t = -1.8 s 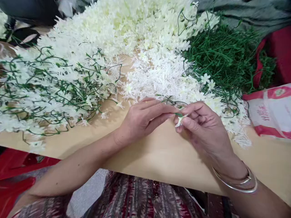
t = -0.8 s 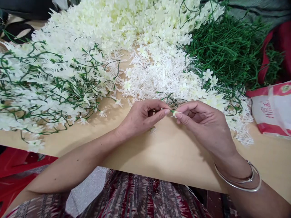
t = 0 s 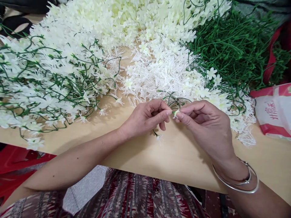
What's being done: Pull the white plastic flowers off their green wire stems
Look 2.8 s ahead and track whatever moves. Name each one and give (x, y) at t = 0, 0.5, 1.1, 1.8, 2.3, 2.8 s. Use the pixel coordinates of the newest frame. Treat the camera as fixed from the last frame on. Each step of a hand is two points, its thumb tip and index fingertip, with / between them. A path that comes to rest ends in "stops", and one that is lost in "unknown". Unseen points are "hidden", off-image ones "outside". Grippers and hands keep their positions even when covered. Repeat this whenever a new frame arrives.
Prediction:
left hand: (180, 112)/(169, 119) (181, 115)/(168, 118) (182, 118)/(170, 120) (178, 113)/(169, 119) (175, 115)/(169, 120) (173, 116)/(168, 123)
right hand: (175, 113)/(181, 113) (172, 115)/(180, 114) (170, 115)/(177, 116) (175, 114)/(177, 107) (174, 116)/(176, 114) (172, 117)/(176, 118)

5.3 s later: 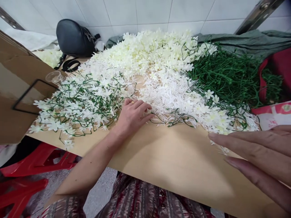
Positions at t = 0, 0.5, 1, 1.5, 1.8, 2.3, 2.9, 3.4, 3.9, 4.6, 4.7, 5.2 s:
thin forked green wire stem: (156, 117) (151, 105) (158, 110) (165, 115) (168, 117) (159, 107) (154, 116) (157, 117) (157, 120) (164, 125) (168, 126) hidden
branched bare green wire stem: (177, 118) (177, 118) (177, 118) (189, 115) (181, 123) (181, 129) stops
small white plastic stamen piece: hidden hidden hidden hidden hidden (189, 108) (182, 106) (169, 110) (170, 111) (185, 108) (198, 104) (223, 96)
left hand: (154, 114)/(150, 111) (143, 100)/(141, 101) (127, 100)/(125, 93) (156, 114)/(161, 109) (169, 124)/(169, 112) (157, 107)/(154, 109) (152, 113)/(154, 115) (160, 110)/(162, 111) (163, 114)/(162, 115) (170, 128)/(164, 126) (171, 129)/(168, 127) (171, 127)/(184, 115)

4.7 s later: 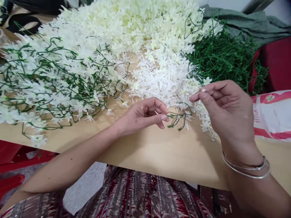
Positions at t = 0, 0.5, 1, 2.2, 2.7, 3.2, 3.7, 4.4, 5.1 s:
small white plastic stamen piece: (200, 91) (225, 84) hidden hidden hidden hidden hidden hidden hidden
small white plastic flower: hidden hidden hidden hidden hidden (192, 91) (191, 95) (194, 94) (189, 97)
left hand: (172, 119)/(167, 117) (168, 116)/(184, 104) (166, 85)/(174, 67) (171, 96)/(171, 91) (177, 84)/(173, 84) (189, 91)/(184, 91) (189, 98)/(189, 96) (187, 88)/(188, 88) (196, 104)/(184, 96)
right hand: (197, 94)/(202, 93) (225, 87)/(228, 84) (186, 99)/(183, 97) (199, 93)/(198, 92) (201, 93)/(200, 92) (203, 94)/(202, 100) (195, 99)/(192, 101) (195, 98)/(199, 97) (192, 98)/(195, 95)

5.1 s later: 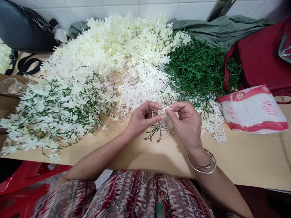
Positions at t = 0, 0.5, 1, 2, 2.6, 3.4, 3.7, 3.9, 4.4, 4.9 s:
left hand: (167, 118)/(161, 110) (161, 112)/(159, 114) (166, 112)/(157, 116) (165, 113)/(159, 114) (165, 113)/(158, 113) (166, 113)/(156, 115) (163, 109)/(157, 114) (162, 110)/(157, 112) stops
right hand: (167, 111)/(169, 108) (164, 111)/(167, 110) (164, 113)/(166, 108) (161, 113)/(160, 112) (162, 114)/(158, 112) (161, 114)/(158, 114) (162, 114)/(160, 114) (162, 114)/(159, 114) (161, 114)/(160, 113) (159, 115)/(160, 112)

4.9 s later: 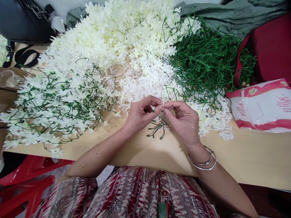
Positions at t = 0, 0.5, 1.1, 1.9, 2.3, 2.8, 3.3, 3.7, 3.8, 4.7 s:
left hand: (164, 107)/(161, 108) (161, 108)/(163, 108) (159, 109)/(164, 110) (165, 110)/(164, 108) (160, 108)/(162, 108) (161, 109)/(162, 108) (158, 109)/(161, 110) (156, 105)/(154, 105) (154, 103)/(152, 104) (165, 105)/(160, 105)
right hand: (163, 110)/(163, 107) (164, 110)/(163, 109) (165, 110)/(164, 111) (166, 110)/(163, 112) (164, 111)/(161, 113) (164, 110)/(162, 111) (163, 111)/(162, 114) (170, 107)/(170, 110) (172, 106)/(172, 109) (167, 109)/(166, 103)

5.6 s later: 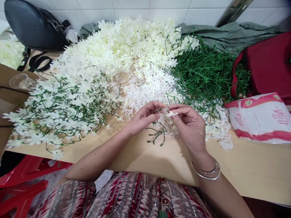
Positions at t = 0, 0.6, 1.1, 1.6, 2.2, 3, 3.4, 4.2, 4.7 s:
small white plastic flower: (170, 113) (172, 115) (168, 117) (165, 117) (169, 116) (167, 117) (170, 115) (171, 112) (171, 111)
left hand: (162, 116)/(166, 110) (168, 115)/(167, 113) (167, 119)/(167, 116) (164, 120)/(164, 120) (166, 118)/(166, 118) (166, 118)/(165, 121) (168, 115)/(167, 117) (163, 113)/(169, 108) (165, 129)/(166, 125)
right hand: (171, 115)/(172, 114) (171, 115)/(171, 114) (168, 117)/(169, 118) (165, 120)/(168, 121) (167, 119)/(171, 118) (165, 118)/(169, 119) (167, 114)/(171, 114) (176, 115)/(178, 114) (177, 116)/(175, 117)

